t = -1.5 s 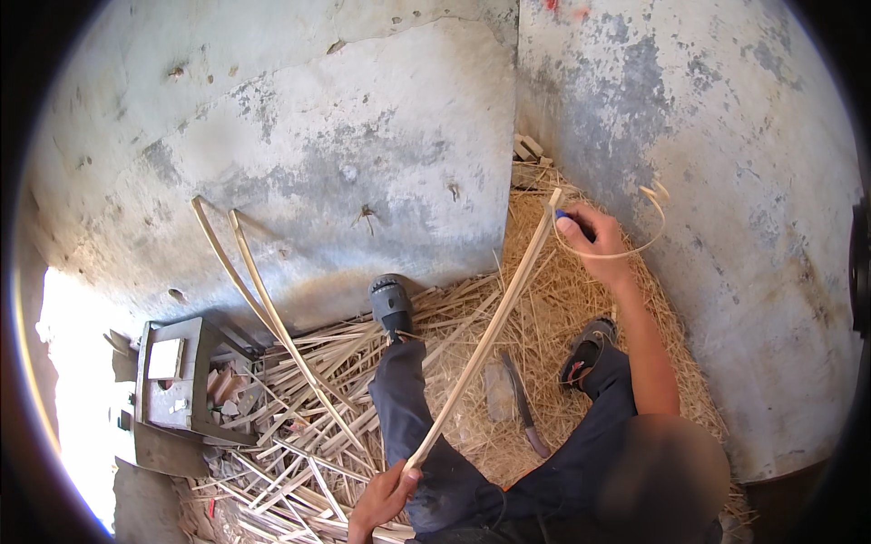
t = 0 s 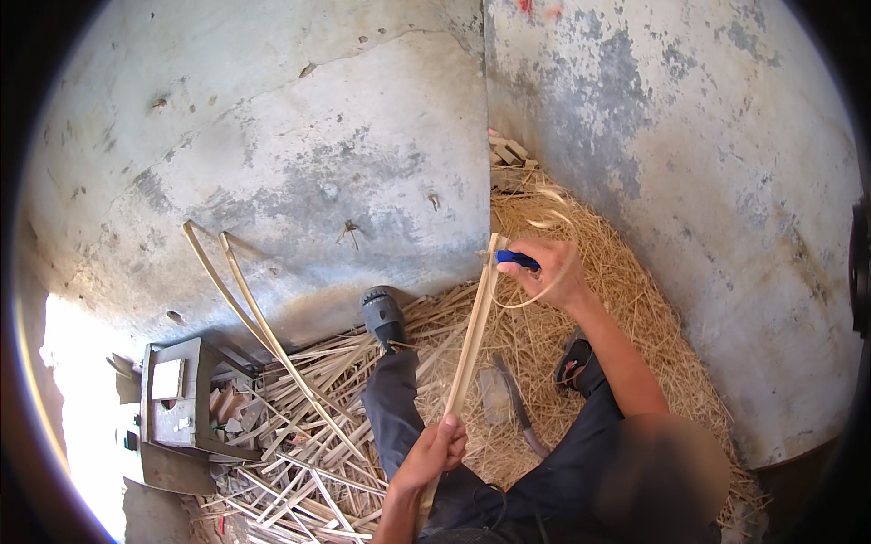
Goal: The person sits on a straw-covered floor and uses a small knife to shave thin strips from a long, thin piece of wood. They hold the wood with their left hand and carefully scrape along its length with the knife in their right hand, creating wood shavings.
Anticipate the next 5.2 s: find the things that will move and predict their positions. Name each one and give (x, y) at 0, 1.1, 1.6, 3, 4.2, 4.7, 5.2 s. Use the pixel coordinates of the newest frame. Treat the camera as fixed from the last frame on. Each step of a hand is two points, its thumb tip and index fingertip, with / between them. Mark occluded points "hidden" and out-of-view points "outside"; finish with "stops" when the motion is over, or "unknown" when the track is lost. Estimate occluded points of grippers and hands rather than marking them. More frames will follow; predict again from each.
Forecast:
long bamboo strip: (460, 381) (451, 388) (499, 384) (518, 357) (484, 276) (482, 276) (480, 284)
small blue utility knife: (514, 258) (568, 248) (583, 259) (645, 227) (492, 360) (491, 353) (494, 347)
left hand: (449, 413)/(453, 442) (430, 417)/(445, 448) (466, 422)/(477, 452) (431, 468)/(428, 468) (478, 377)/(457, 382) stops
right hand: (501, 269)/(511, 254) (556, 250)/(542, 250) (551, 264)/(545, 262) (630, 205)/(613, 205) (487, 378)/(494, 346) (487, 368)/(495, 343) (487, 361)/(497, 336)

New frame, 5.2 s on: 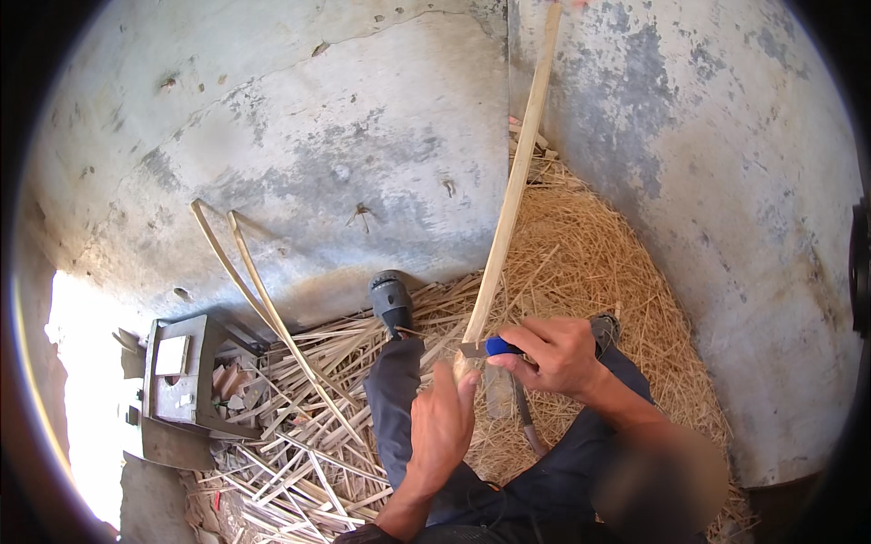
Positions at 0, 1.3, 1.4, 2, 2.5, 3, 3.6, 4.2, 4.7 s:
long bamboo strip: (489, 279) (503, 292) (500, 295) (498, 300) (496, 345) (472, 397) (453, 297) (488, 290) (480, 289)
small blue utility knife: (498, 347) (541, 287) (538, 286) (535, 286) (573, 232) (618, 164) (516, 319) (477, 389) (476, 390)
left hand: (473, 374)/(454, 381) (476, 381)/(471, 367) (477, 374)/(476, 361) (472, 384)/(470, 383) (461, 427)/(460, 426) (436, 462)/(440, 463) (414, 403)/(455, 405) (462, 401)/(467, 386) (496, 398)/(441, 358)
right hand: (490, 360)/(503, 336) (528, 299)/(543, 280) (528, 298)/(542, 280) (524, 297)/(539, 279) (564, 234)/(573, 222) (603, 157)/(610, 160) (506, 330)/(516, 311) (474, 401)/(482, 380) (474, 402)/(481, 380)

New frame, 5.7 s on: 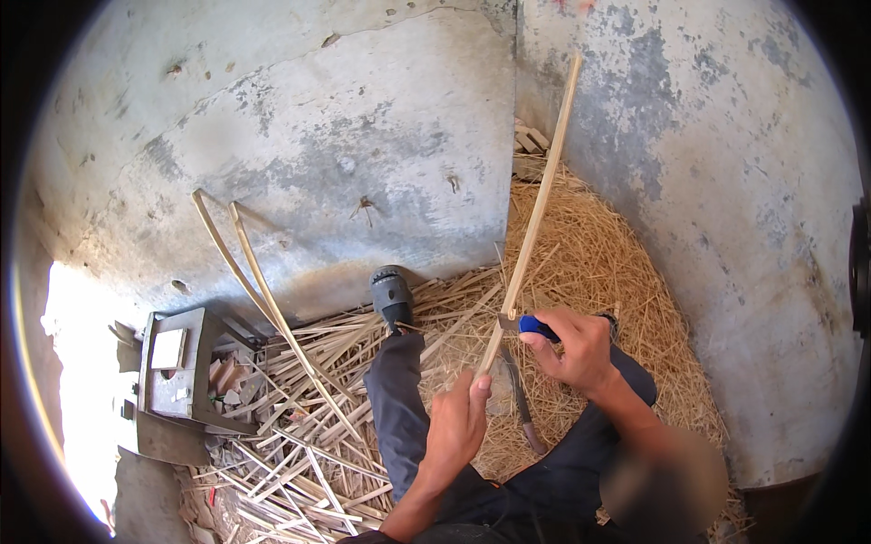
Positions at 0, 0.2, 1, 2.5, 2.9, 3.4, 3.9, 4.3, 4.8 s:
long bamboo strip: (513, 292) (516, 302) (494, 394) (529, 298) (534, 284) (532, 287) (524, 301) (514, 326) (502, 334)
small blue utility knife: (531, 325) (546, 306) (648, 212) (586, 295) (521, 372) (523, 367) (533, 343) (552, 300) (552, 270)
left hand: (485, 376)/(481, 391) (484, 385)/(479, 399) (447, 460)/(448, 476) (468, 416)/(479, 442) (477, 410)/(487, 436) (480, 410)/(479, 435) (473, 421)/(467, 450) (465, 434)/(460, 461) (454, 446)/(451, 470)
right hand: (521, 337)/(533, 321) (533, 319)/(547, 301) (632, 210)/(640, 207) (589, 300)/(576, 296) (514, 385)/(526, 364) (515, 379)/(527, 357) (526, 355)/(538, 335) (543, 311)/(554, 294) (544, 276)/(554, 262)

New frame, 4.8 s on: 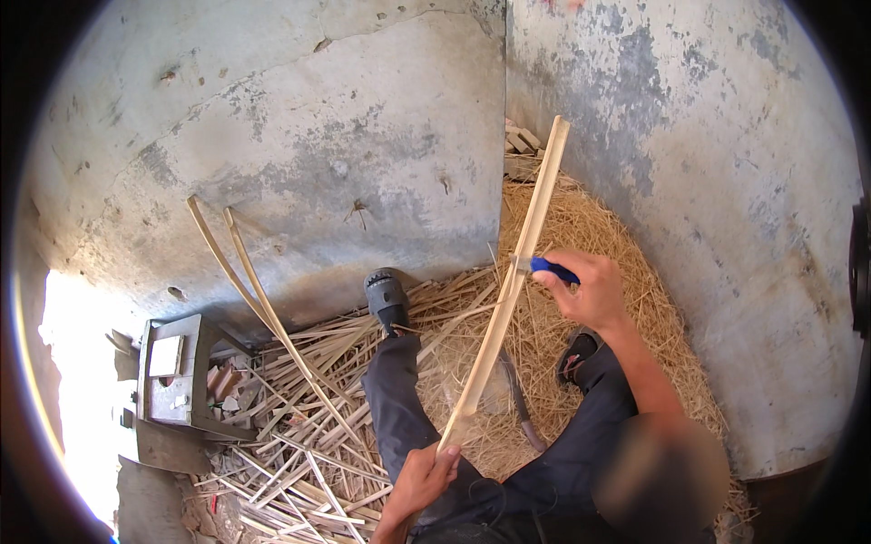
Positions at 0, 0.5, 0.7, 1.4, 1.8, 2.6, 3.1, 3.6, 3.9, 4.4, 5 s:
long bamboo strip: (497, 332) (498, 353) (487, 360) (482, 352) (496, 336) (421, 350) (457, 365) (462, 366) (464, 362) (455, 379) (457, 387)
small blue utility knife: (544, 267) (586, 189) (570, 189) (562, 190) (571, 195) (587, 225) (557, 229) (554, 240) (557, 238) (565, 247) (582, 266)
left hand: (453, 444)/(451, 468) (447, 464)/(445, 486) (441, 471)/(439, 492) (437, 422)/(434, 404) (477, 394)/(490, 405) (415, 401)/(407, 400) (439, 412)/(428, 412) (443, 407)/(437, 396) (452, 401)/(442, 389) (442, 415)/(442, 403) (419, 430)/(425, 424)
right hand: (537, 273)/(546, 259) (569, 191)/(576, 193) (559, 190)/(568, 184) (549, 192)/(558, 186) (561, 198)/(570, 186) (566, 211)/(557, 215) (535, 234)/(527, 238) (552, 240)/(554, 234) (564, 251)/(553, 230) (552, 254)/(549, 254) (573, 301)/(566, 309)

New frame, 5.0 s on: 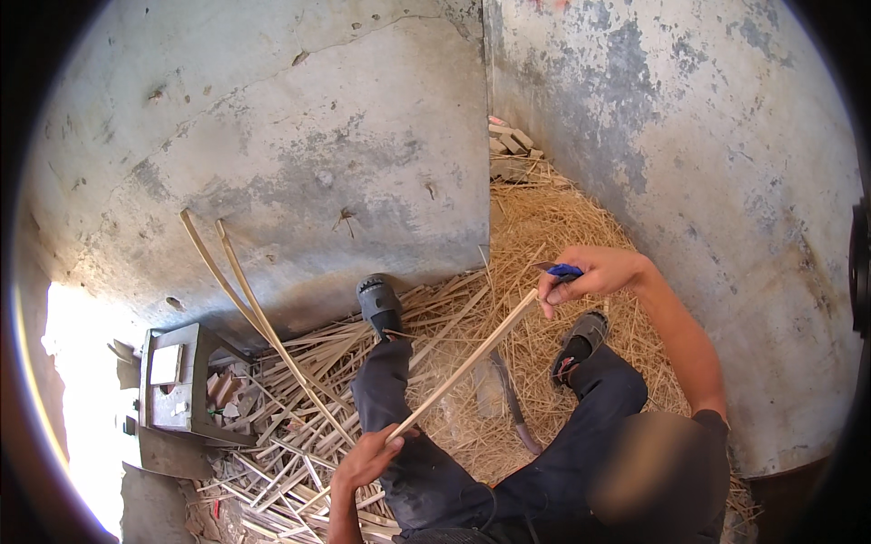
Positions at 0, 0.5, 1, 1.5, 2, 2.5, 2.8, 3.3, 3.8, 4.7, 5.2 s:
long bamboo strip: (438, 393) (442, 392) (452, 405) (418, 397) (457, 382) (468, 383) (465, 380) (466, 383) (458, 396) (425, 402) (441, 393)
small blue utility knife: (561, 271) (580, 267) (578, 260) (636, 214) (567, 256) (571, 273) (560, 285) (537, 286) (499, 295) (501, 390) (459, 456)
left hand: (405, 435)/(412, 429) (399, 437)/(395, 441) (406, 451)/(396, 458) (394, 448)/(395, 470) (428, 442)/(434, 463) (460, 388)/(482, 402) (463, 386)/(470, 407) (470, 394)/(467, 413) (461, 403)/(464, 430) (425, 404)/(428, 430) (441, 371)/(457, 399)
right hand: (552, 307)/(545, 315) (561, 299)/(556, 309) (575, 296)/(568, 297) (622, 187)/(610, 191) (530, 254)/(509, 258) (528, 274)/(516, 272) (541, 293)/(545, 285) (520, 299)/(535, 284) (498, 303)/(510, 286) (506, 392)/(510, 393) (517, 436)/(527, 427)

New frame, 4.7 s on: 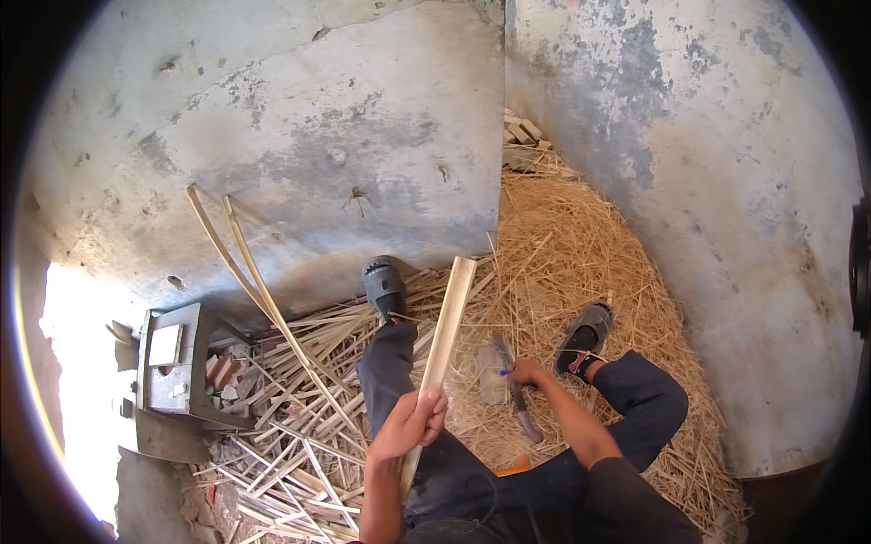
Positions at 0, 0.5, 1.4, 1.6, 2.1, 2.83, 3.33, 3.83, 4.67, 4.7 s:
long bamboo strip: (431, 385) (447, 376) (446, 388) (451, 392) (475, 394) (493, 349) (492, 293) (488, 311) stops
small blue utility knife: (508, 373) (475, 436) stops
machete: (517, 393) (515, 382) (516, 377) (529, 364) (584, 249) (638, 187) (580, 244) (549, 275) (501, 290) (504, 287)
left hand: (432, 386)/(434, 414) (448, 354)/(463, 382) (460, 334)/(481, 343) (463, 348)/(473, 348) (485, 384)/(488, 360) (424, 455)/(425, 463) (465, 378)/(468, 382) (476, 369)/(462, 359) (485, 367)/(465, 370) (484, 367)/(464, 370)
right hand: (505, 379)/(509, 381) (515, 424)/(524, 416) (508, 410)/(511, 415) (523, 394)/(527, 401) (538, 310)/(536, 318) (604, 210)/(592, 216) (515, 373)/(527, 352) (502, 372)/(511, 350) (493, 370)/(498, 355) (493, 370)/(499, 357)

